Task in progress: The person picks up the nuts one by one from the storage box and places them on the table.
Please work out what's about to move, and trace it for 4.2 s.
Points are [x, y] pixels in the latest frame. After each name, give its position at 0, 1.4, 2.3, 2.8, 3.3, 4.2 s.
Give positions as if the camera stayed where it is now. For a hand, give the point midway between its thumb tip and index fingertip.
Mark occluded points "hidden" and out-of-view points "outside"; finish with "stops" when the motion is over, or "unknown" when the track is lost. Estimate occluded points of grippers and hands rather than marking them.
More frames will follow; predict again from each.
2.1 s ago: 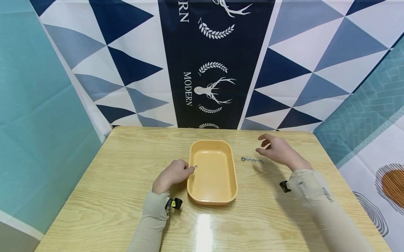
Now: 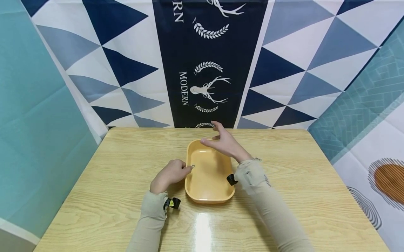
small silver metal nut: [193, 166] [193, 166] [193, 167] [197, 170] [203, 164] [227, 143]
right hand: [213, 130] [200, 160] [203, 169] [206, 169] [212, 162] [237, 142]

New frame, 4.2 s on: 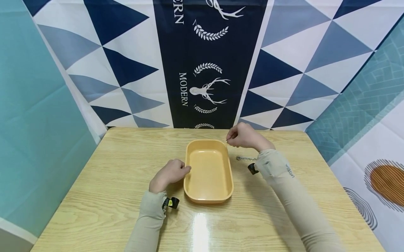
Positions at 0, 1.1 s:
small silver metal nut: [226, 143] [256, 153]
right hand: [235, 142] [263, 152]

